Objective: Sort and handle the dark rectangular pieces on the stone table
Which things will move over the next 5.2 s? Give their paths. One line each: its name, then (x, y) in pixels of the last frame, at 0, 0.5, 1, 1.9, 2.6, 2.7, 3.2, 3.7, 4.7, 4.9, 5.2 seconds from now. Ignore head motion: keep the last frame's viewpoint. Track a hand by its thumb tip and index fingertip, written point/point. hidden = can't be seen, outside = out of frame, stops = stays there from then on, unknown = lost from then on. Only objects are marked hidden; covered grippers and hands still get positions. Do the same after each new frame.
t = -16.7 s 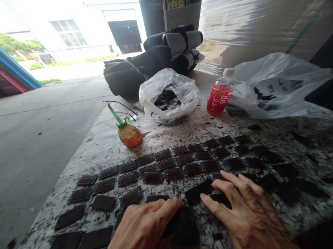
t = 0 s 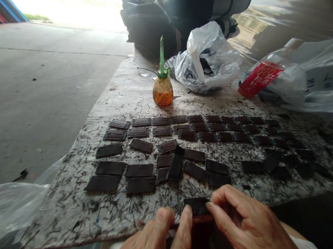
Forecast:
dark rectangular piece: (197, 205) (198, 206) (194, 205) (199, 210) (198, 211) (198, 210) (198, 207) (199, 210) (198, 216) (201, 215) (204, 219)
right hand: (214, 204)/(216, 213) (225, 206)/(218, 200) (223, 235)/(202, 214) (224, 224)/(206, 210) (216, 209)/(205, 198) (214, 207)/(205, 198) (210, 203)/(205, 195) (216, 203)/(208, 198) (216, 237)/(208, 238) (222, 233)/(213, 236) (225, 233)/(217, 237)

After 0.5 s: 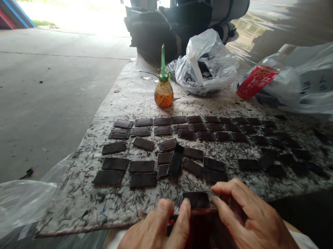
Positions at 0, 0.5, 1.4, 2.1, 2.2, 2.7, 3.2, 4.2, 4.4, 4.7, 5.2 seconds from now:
dark rectangular piece: (196, 200) (193, 198) (196, 203) (196, 204) (195, 203) (196, 201) (197, 203) (196, 208) (198, 207) (201, 210) (199, 211)
right hand: (221, 199)/(214, 194) (219, 226)/(200, 207) (220, 216)/(203, 203) (213, 201)/(203, 192) (211, 201)/(203, 193) (208, 198)/(203, 190) (213, 197)/(205, 192) (212, 226)/(205, 228) (217, 223)/(210, 226) (220, 223)/(212, 226) (221, 226)/(211, 228)

